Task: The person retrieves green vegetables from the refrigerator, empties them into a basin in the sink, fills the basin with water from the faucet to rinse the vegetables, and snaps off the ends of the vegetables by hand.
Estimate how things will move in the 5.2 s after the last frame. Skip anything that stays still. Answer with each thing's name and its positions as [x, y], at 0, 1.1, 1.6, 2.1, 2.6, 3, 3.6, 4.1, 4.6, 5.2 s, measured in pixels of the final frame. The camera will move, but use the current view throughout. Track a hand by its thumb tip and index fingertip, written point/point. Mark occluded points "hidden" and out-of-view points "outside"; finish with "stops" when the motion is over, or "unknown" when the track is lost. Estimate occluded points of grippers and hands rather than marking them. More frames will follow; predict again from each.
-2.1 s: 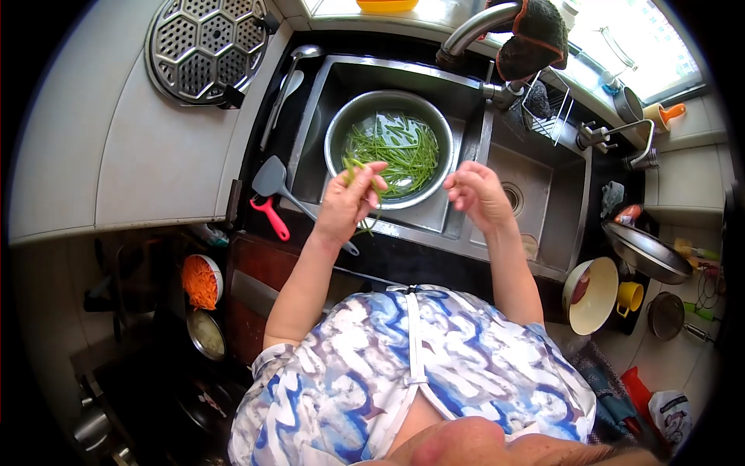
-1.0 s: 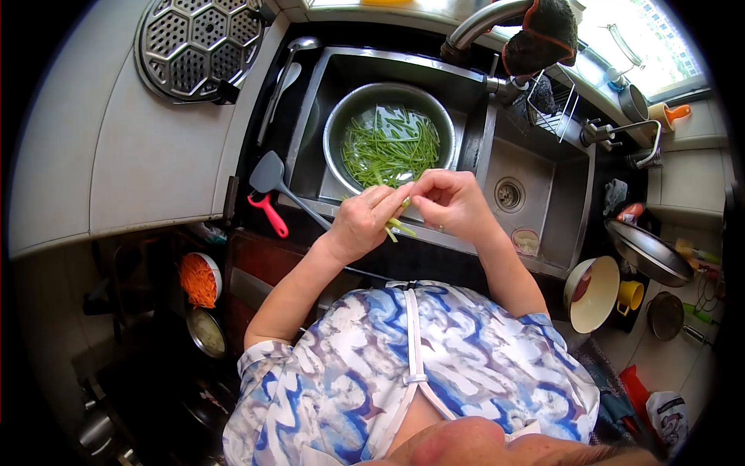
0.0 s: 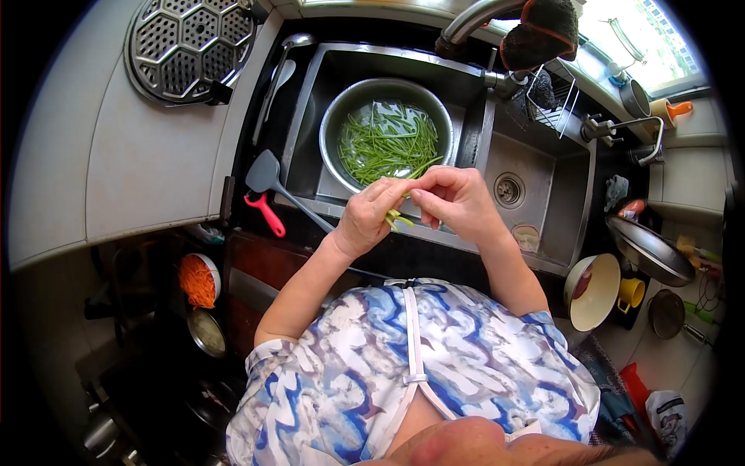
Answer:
bunch of green vegetable stems: [393, 207] [351, 171] [311, 183] [295, 176] [287, 170] [293, 167] [351, 146] [348, 150] [370, 163] [356, 154]
left hand: [398, 198]/[411, 180] [348, 158]/[368, 151] [294, 158]/[310, 157] [300, 155]/[310, 152] [291, 151]/[302, 146] [297, 149]/[308, 143] [369, 145]/[366, 146] [363, 146]/[364, 144] [367, 159]/[374, 145] [372, 151]/[369, 140]
right hand: [414, 193]/[411, 195] [443, 173]/[438, 176] [492, 200]/[494, 203] [405, 155]/[410, 154] [387, 148]/[389, 146] [369, 170]/[369, 170] [372, 150]/[376, 146] [393, 136]/[396, 133] [384, 148]/[382, 150] [407, 145]/[405, 148]

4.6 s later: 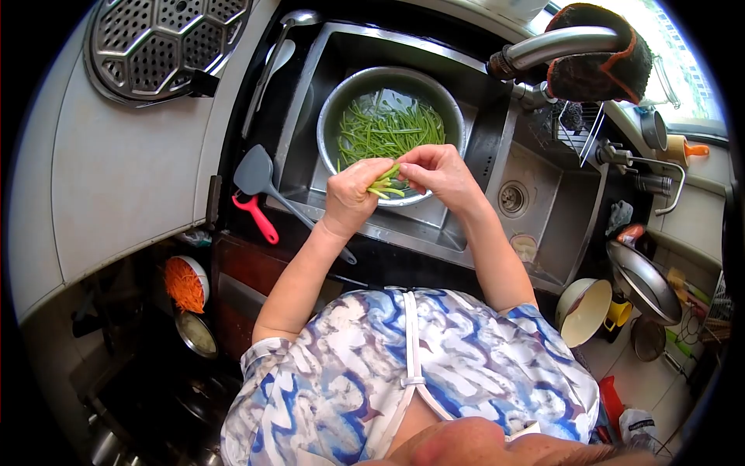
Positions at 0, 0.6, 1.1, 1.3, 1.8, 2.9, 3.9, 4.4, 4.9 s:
bunch of green vegetable stems: [384, 183] [370, 173] [398, 204] [395, 203] [263, 164] [391, 187] [351, 165] [378, 182] [400, 201]
left hand: [380, 176]/[391, 162] [389, 170]/[387, 158] [399, 191]/[407, 178] [402, 191]/[408, 182] [260, 142]/[265, 136] [403, 182]/[405, 172] [376, 157]/[378, 154] [398, 183]/[399, 173] [405, 196]/[417, 180]
right hand: [402, 167]/[398, 168] [430, 169]/[427, 171] [418, 185]/[414, 183] [415, 189]/[415, 186] [530, 179]/[526, 180] [413, 177]/[413, 177] [500, 173]/[494, 174] [424, 174]/[416, 170] [420, 192]/[420, 191]

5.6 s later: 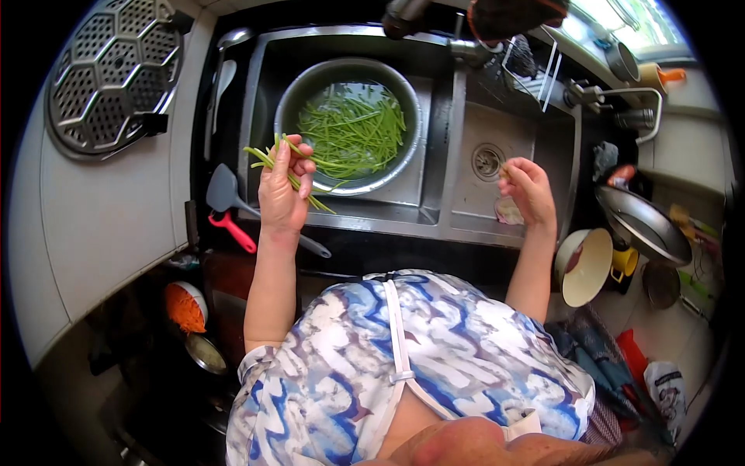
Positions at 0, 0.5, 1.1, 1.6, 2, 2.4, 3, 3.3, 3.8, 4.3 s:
bunch of green vegetable stems: [285, 170] [291, 176] [252, 179] [242, 186] [282, 167] [309, 146] [334, 183] [330, 185] [344, 195] [346, 200]
left hand: [280, 145]/[295, 139] [281, 149]/[296, 150] [256, 159]/[267, 154] [244, 168]/[255, 163] [300, 154]/[303, 151] [331, 145]/[326, 141] [324, 171]/[326, 157] [331, 175]/[332, 162] [344, 185]/[343, 169] [342, 185]/[344, 169]
right hand: [512, 167]/[506, 166] [484, 164]/[479, 164] [369, 150]/[369, 146] [346, 165]/[344, 166] [339, 155]/[339, 150] [343, 150]/[339, 144] [346, 155]/[345, 158] [349, 163]/[348, 166] [357, 165]/[354, 168] [356, 171]/[354, 172]

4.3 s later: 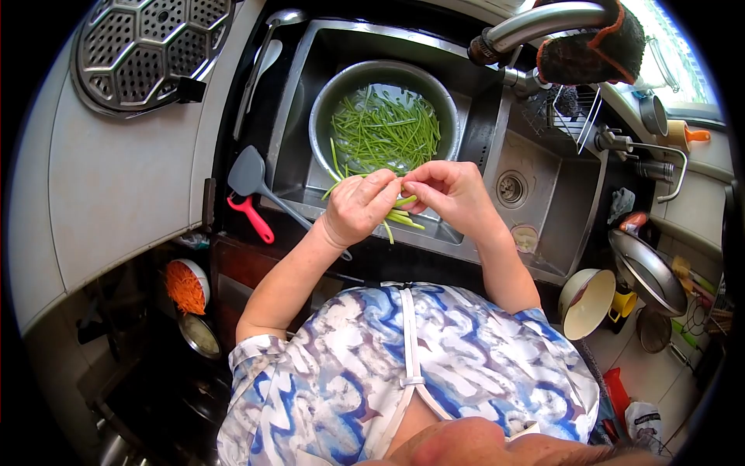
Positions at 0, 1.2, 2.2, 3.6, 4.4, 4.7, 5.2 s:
bunch of green vegetable stems: [393, 211] [292, 174] [365, 188] [287, 168] [366, 177] [382, 201] [392, 212]
left hand: [389, 195]/[396, 179] [306, 157]/[309, 150] [384, 184]/[387, 172] [299, 154]/[306, 147] [376, 161]/[372, 150] [377, 183]/[387, 168] [397, 195]/[406, 183]
right hand: [410, 184]/[405, 184] [519, 160]/[515, 157] [407, 182]/[404, 183] [374, 148]/[379, 147] [393, 166]/[389, 154] [411, 175]/[404, 176] [423, 192]/[418, 192]

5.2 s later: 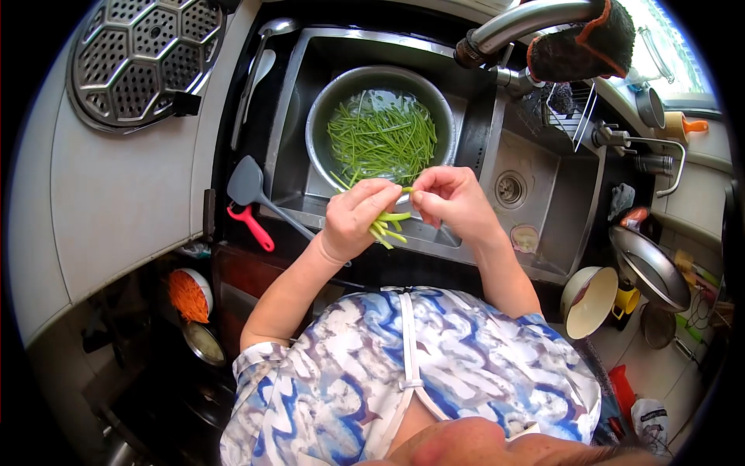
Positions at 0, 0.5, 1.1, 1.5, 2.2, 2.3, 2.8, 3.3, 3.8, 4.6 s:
bunch of green vegetable stems: [387, 219] [397, 227] [360, 205] [324, 185] [385, 215] [388, 214] [388, 212] [321, 183] [337, 179] [381, 219]
left hand: [391, 201]/[399, 189] [392, 210]/[411, 193] [382, 190]/[386, 184] [337, 172]/[347, 162] [380, 204]/[393, 183] [381, 203]/[394, 182] [391, 207]/[403, 185] [330, 166]/[342, 155] [356, 168]/[365, 161] [388, 207]/[399, 188]
right hand: [416, 197]/[412, 198] [428, 205]/[422, 202] [455, 192]/[453, 195] [515, 188]/[514, 195] [406, 194]/[400, 195] [407, 193]/[401, 194] [406, 191]/[403, 193] [496, 185]/[492, 186] [521, 204]/[523, 193] [411, 212]/[408, 204]

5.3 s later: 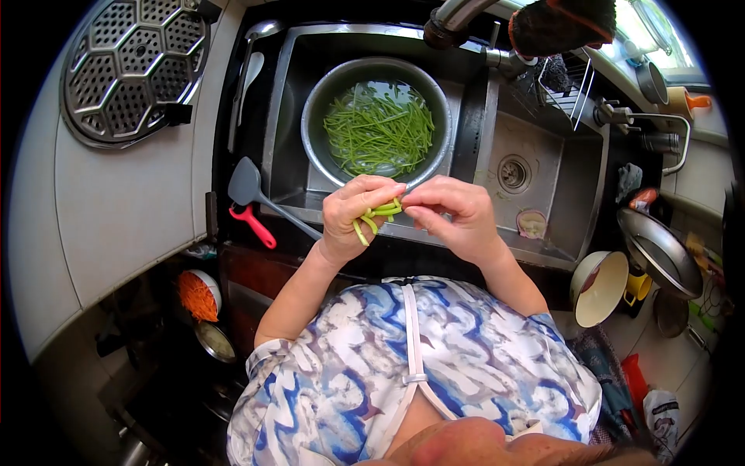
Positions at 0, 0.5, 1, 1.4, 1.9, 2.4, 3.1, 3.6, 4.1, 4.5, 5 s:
bunch of green vegetable stems: [378, 213] [389, 227] [398, 226] [307, 187] [301, 178] [269, 179] [348, 171] [369, 212] [379, 216] [346, 201] [389, 249]
left hand: [392, 208]/[402, 187] [396, 215]/[408, 196] [405, 217]/[416, 198] [315, 169]/[326, 156] [285, 158]/[297, 152] [275, 162]/[280, 153] [366, 162]/[365, 156] [361, 195]/[372, 181] [369, 203]/[383, 186] [371, 190]/[367, 185] [401, 242]/[411, 223]
right hand: [416, 209]/[410, 199] [419, 216]/[418, 211] [423, 210]/[422, 211] [502, 197]/[501, 199] [510, 182]/[511, 177] [386, 171]/[385, 169] [392, 183]/[389, 175] [404, 188]/[396, 189] [409, 196]/[405, 199] [441, 183]/[438, 185] [460, 225]/[451, 216]

